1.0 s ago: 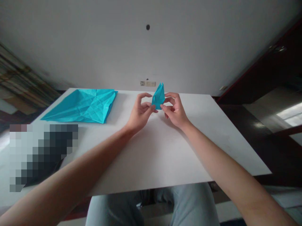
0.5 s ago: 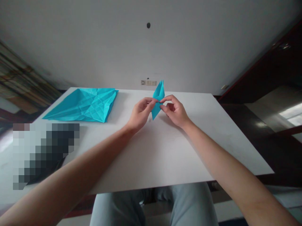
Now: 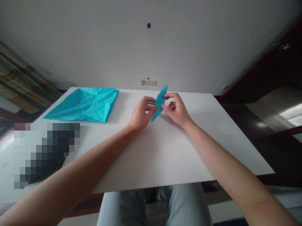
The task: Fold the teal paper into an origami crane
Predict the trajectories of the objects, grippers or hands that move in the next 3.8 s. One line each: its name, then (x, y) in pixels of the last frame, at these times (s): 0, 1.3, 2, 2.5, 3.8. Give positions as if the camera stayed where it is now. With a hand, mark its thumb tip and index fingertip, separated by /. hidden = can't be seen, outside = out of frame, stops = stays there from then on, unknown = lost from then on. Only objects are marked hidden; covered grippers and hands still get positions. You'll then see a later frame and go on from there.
teal origami crane: (159, 102) (160, 101) (163, 104) (165, 108) (160, 109)
left hand: (160, 107)/(153, 103) (160, 103)/(155, 102) (160, 104)/(158, 104) (161, 105)/(161, 105) (161, 105)/(154, 101)
right hand: (160, 107)/(162, 98) (161, 105)/(163, 100) (169, 98)/(172, 97) (173, 96)/(178, 101) (160, 109)/(163, 107)

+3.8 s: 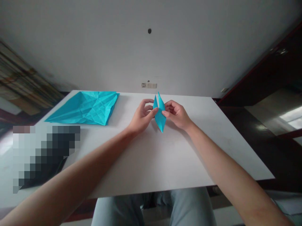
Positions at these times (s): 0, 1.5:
teal origami crane: (159, 113) (158, 124)
right hand: (160, 112)/(163, 110) (155, 122)/(160, 121)

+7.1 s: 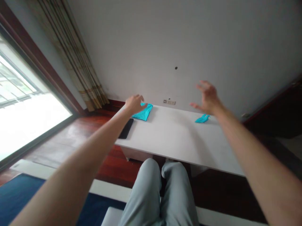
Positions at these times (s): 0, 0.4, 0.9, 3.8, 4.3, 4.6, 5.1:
creased teal paper sheet: (143, 112) (143, 112) (142, 110) (172, 142) (171, 131) (172, 113) (171, 114)
right hand: (165, 126)/(167, 112) (168, 126)/(172, 113) (170, 124)/(171, 113) outside/(231, 185) (196, 124)/(191, 123) (180, 112)/(181, 112) (178, 114)/(178, 113)

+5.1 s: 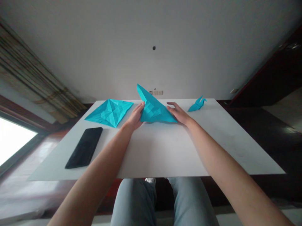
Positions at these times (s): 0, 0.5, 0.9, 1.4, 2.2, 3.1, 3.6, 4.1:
creased teal paper sheet: (154, 110) (159, 105) (158, 108) (155, 109) (158, 106) (157, 116) (158, 117) (159, 120)
left hand: (145, 101)/(149, 104) (146, 100)/(142, 108) (144, 98)/(139, 107) (137, 97)/(136, 102) (151, 101)/(149, 104) (156, 108)/(153, 115) (156, 109)/(154, 112) (155, 106)/(158, 112)
right hand: (166, 105)/(166, 104) (170, 105)/(173, 96) (173, 103)/(173, 98) (168, 105)/(170, 103) (176, 95)/(173, 92) (162, 109)/(163, 111) (164, 106)/(168, 112) unknown

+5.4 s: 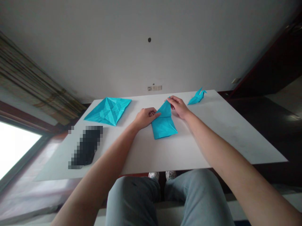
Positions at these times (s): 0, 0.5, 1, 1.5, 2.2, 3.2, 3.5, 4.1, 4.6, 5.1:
creased teal paper sheet: (164, 121) (161, 116) (164, 114) stops
left hand: (161, 113)/(155, 117) (157, 107)/(152, 112) (157, 109)/(152, 113) stops
right hand: (165, 97)/(168, 103) (160, 106)/(166, 109) (161, 105)/(165, 106) (161, 105)/(164, 104) (161, 105)/(164, 102) (160, 106)/(164, 103) (160, 106)/(164, 103) (160, 106)/(164, 104) stops

